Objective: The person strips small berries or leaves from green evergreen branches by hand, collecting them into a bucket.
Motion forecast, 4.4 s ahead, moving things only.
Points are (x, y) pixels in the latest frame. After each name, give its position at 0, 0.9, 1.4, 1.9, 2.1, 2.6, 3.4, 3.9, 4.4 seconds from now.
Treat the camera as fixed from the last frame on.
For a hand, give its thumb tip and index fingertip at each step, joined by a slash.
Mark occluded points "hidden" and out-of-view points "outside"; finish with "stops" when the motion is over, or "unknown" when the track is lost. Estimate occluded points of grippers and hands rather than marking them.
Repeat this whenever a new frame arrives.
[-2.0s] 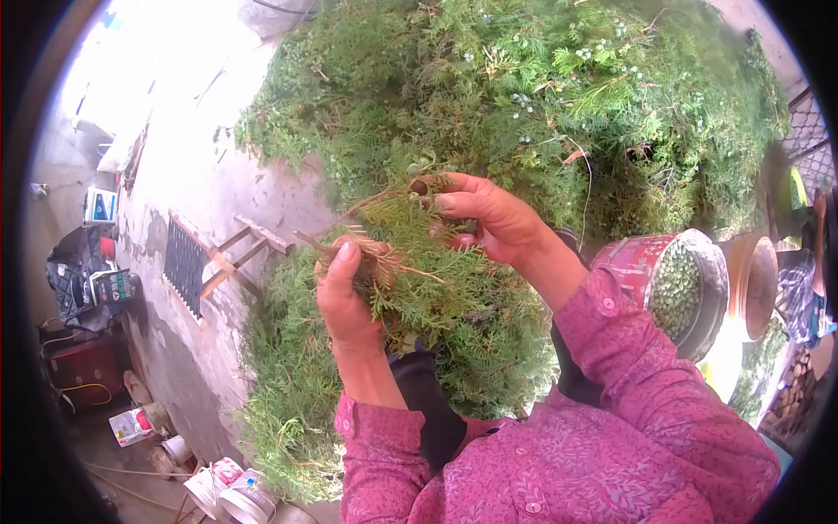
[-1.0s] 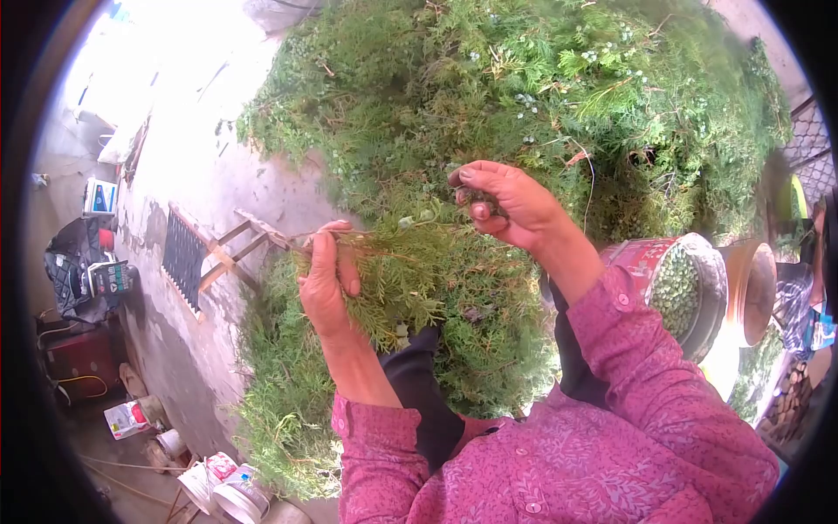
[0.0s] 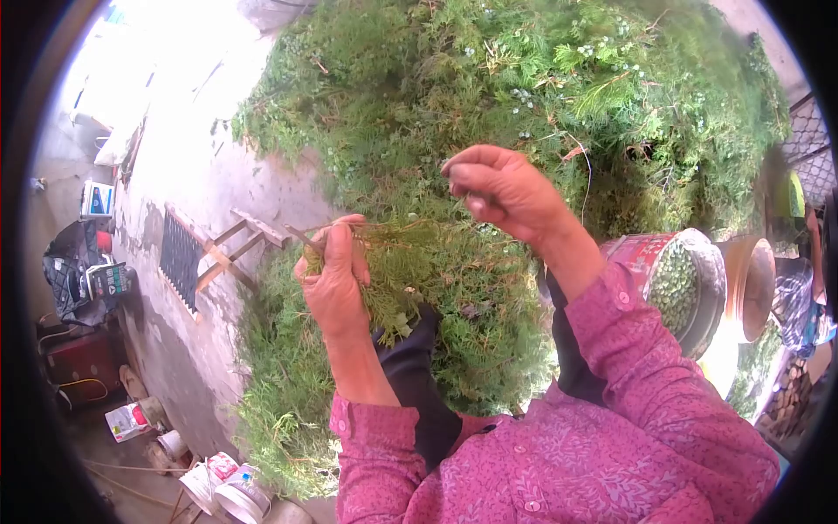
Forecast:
green evergreen sprig with brown stem: (390, 262) (382, 257) (419, 271) (405, 265) (377, 265) (366, 266) (354, 262) (359, 260) (333, 266)
left hand: (334, 221)/(353, 218) (335, 216)/(346, 215) (429, 218)/(435, 221) (387, 217)/(385, 222) (327, 220)/(329, 227) (305, 226)/(312, 232) (288, 229)/(297, 232) (301, 223)/(309, 225) (275, 253)/(283, 238)
right hand: (460, 170)/(454, 168) (468, 158)/(457, 162) (433, 199)/(427, 202) (463, 173)/(450, 171) (482, 161)/(473, 167) (406, 266)/(413, 270) (398, 279)/(390, 270) (395, 289)/(395, 282) (426, 253)/(413, 248)

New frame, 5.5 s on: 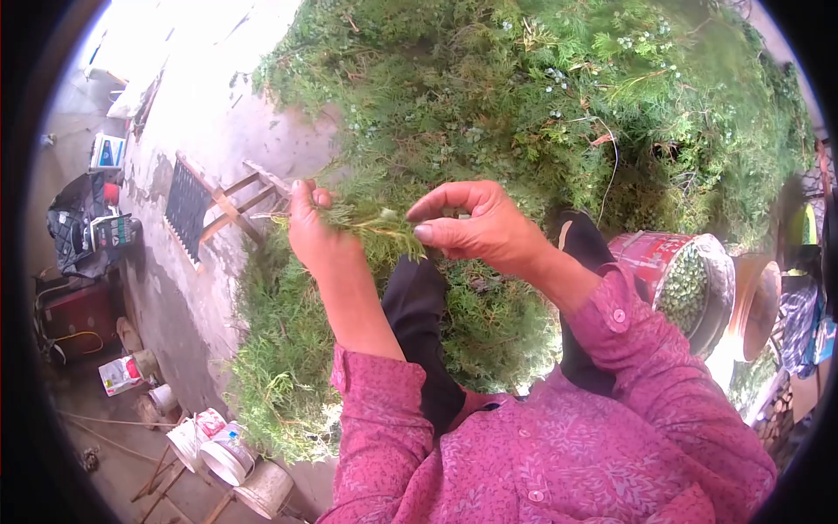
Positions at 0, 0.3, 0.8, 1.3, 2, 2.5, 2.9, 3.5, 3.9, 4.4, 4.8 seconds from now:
green evergreen sprig with brown stem: (367, 220) (373, 216) (380, 221) (260, 338) hidden hidden hidden hidden hidden hidden hidden
evergreen branch with pale bark strip: (559, 121) (559, 121) (559, 121) (559, 121) (559, 121) (563, 121) (567, 100) (465, 125) (463, 86) (403, 150) (411, 156)
left hand: (295, 182)/(306, 186) (310, 173)/(315, 173) (318, 184)/(323, 188) (284, 351)/(261, 352) (430, 303)/(407, 263) (492, 240)/(482, 212) (488, 218)/(479, 192) (489, 169)/(464, 120) (424, 132)/(420, 122) (352, 149)/(361, 133) (365, 147)/(375, 132)
right hand: (423, 241)/(414, 226) (422, 247)/(417, 216) (462, 272)/(448, 259) (706, 310)/(716, 294) (665, 264)/(667, 256) (588, 140)/(592, 147) (578, 125)/(579, 125) (551, 131)/(544, 129) (445, 184)/(435, 182) (569, 121)/(557, 120) (496, 139)/(481, 138)

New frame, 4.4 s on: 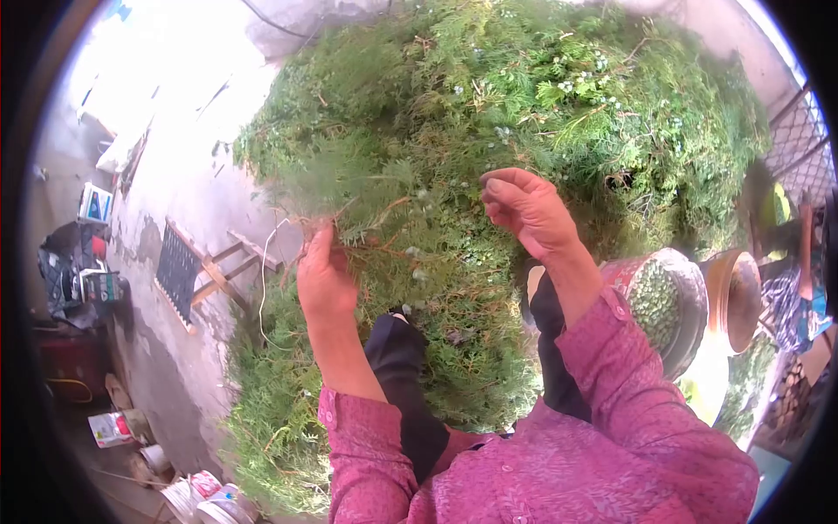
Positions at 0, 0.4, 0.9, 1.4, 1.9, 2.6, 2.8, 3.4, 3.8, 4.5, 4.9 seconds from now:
evergreen branch with pale bark strip: (367, 220) (375, 222) (369, 235) (356, 239) (354, 242) (367, 235) (359, 246) (360, 246) (407, 250) (388, 258) (390, 255)
left hand: (323, 223)/(330, 209) (333, 221)/(341, 208) (338, 222)/(338, 213) (316, 230)/(319, 221) (316, 231)/(321, 226) (334, 231)/(339, 225) (319, 234)/(324, 227) (327, 227)/(333, 223) (399, 233)/(409, 230) (380, 236)/(391, 233) (376, 241)/(392, 238)
right hand: (496, 179)/(488, 180) (436, 205)/(426, 205) (425, 207)/(429, 208) (422, 204)/(421, 212) (441, 184)/(441, 181) (407, 225)/(410, 222) (433, 189)/(432, 192) (418, 204)/(415, 201) (413, 224)/(417, 219) (426, 184)/(423, 191) (401, 212)/(402, 230)

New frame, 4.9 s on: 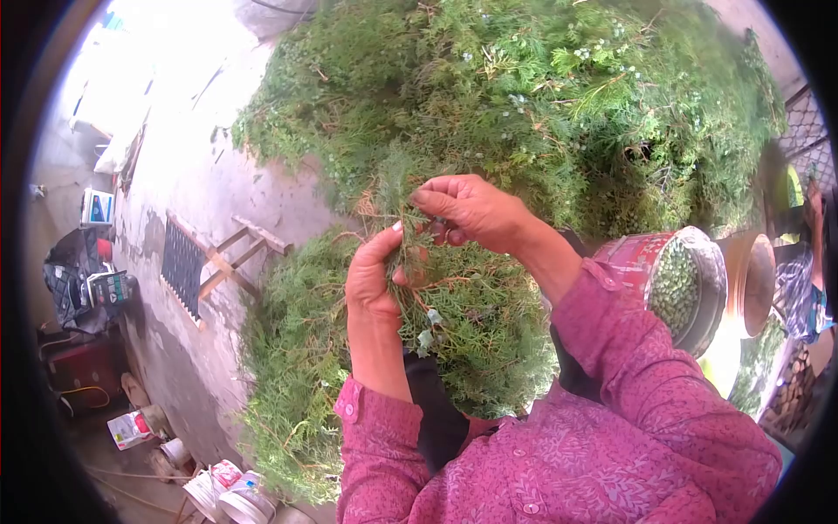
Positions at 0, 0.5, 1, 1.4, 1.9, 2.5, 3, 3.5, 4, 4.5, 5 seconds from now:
evergreen branch with pale bark strip: (409, 242) (373, 243) (367, 247) (348, 244) (364, 249) (351, 241) (352, 245) (354, 249) (361, 245) (343, 244) (337, 245)
left hand: (392, 226)/(410, 221) (331, 223)/(344, 213) (325, 218)/(330, 218) (307, 225)/(313, 221) (323, 219)/(327, 219) (318, 218)/(315, 216) (310, 220)/(313, 221) (315, 217)/(321, 214) (321, 212)/(329, 212) (305, 221)/(305, 222) (298, 226)/(302, 230)
right hand: (419, 193)/(421, 212) (441, 206)/(430, 194) (428, 255)/(427, 246) (452, 244)/(452, 243) (404, 256)/(400, 248) (408, 253)/(410, 249) (431, 239)/(426, 241) (401, 276)/(397, 271) (412, 260)/(413, 253) (403, 263)/(410, 259) (429, 235)/(425, 243)

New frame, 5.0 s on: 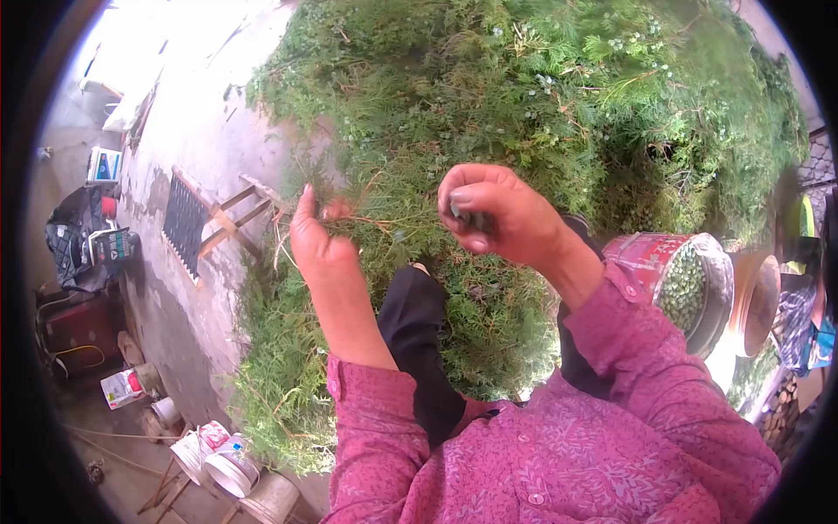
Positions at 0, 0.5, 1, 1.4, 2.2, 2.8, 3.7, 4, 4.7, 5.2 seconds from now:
evergreen branch with pale bark strip: (347, 207) (350, 208) (354, 205) (339, 211) (348, 204) (336, 209) (302, 239) (261, 399) (269, 476) hidden
left hand: (307, 184)/(311, 189) (306, 182)/(311, 183) (315, 178)/(317, 181) (293, 189)/(297, 192) (308, 179)/(314, 181) (288, 189)/(292, 195) (278, 232)/(279, 228) (277, 412)/(268, 400) (277, 469)/(253, 468) (273, 481)/(260, 476)
right hand: (450, 202)/(445, 210) (405, 241)/(402, 237) (412, 222)/(419, 233) (442, 235)/(432, 236) (412, 228)/(416, 233) (424, 254)/(420, 254) (489, 325)/(487, 334) (768, 318)/(763, 308) (726, 341)/(717, 346) (716, 322)/(708, 331)

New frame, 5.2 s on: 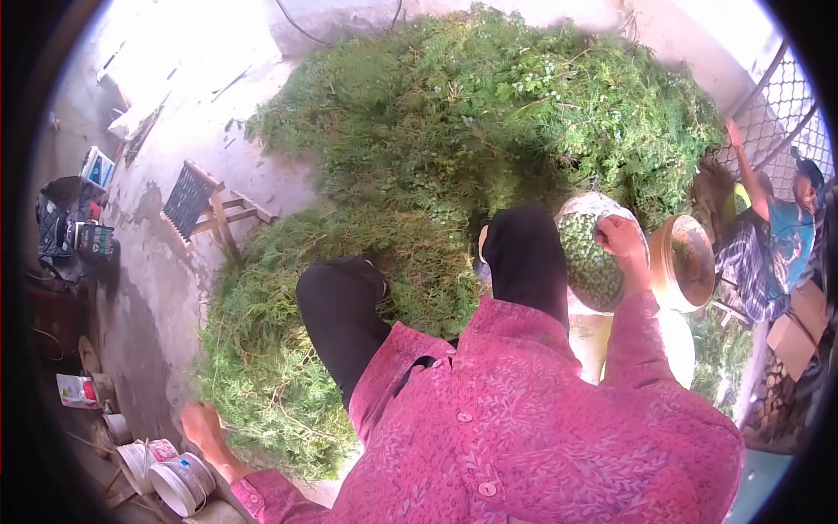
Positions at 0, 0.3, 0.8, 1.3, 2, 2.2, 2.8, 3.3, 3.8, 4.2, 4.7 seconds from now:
evergreen sprig with berry cluster: hidden hidden (456, 113) (439, 111) (338, 117) (335, 129) (381, 215) (364, 270) (372, 268) (387, 274) (394, 279)
left hand: (211, 410)/(200, 405) (259, 263)/(250, 273) (404, 185)/(395, 179) (405, 157)/(398, 149) (339, 128)/(337, 131) (328, 130)/(324, 131) (371, 233)/(360, 225) (363, 296)/(342, 287) (370, 294)/(356, 281) (391, 294)/(387, 285) (406, 301)/(403, 290)
right hand: (599, 218)/(598, 229) (552, 195)/(552, 204) (477, 144)/(488, 141) (468, 128)/(470, 130) (354, 150)/(352, 146) (385, 133)/(382, 135) (426, 204)/(419, 210) (448, 251)/(437, 250) (440, 275)/(436, 270) (466, 251)/(458, 249) (434, 293)/(425, 282)

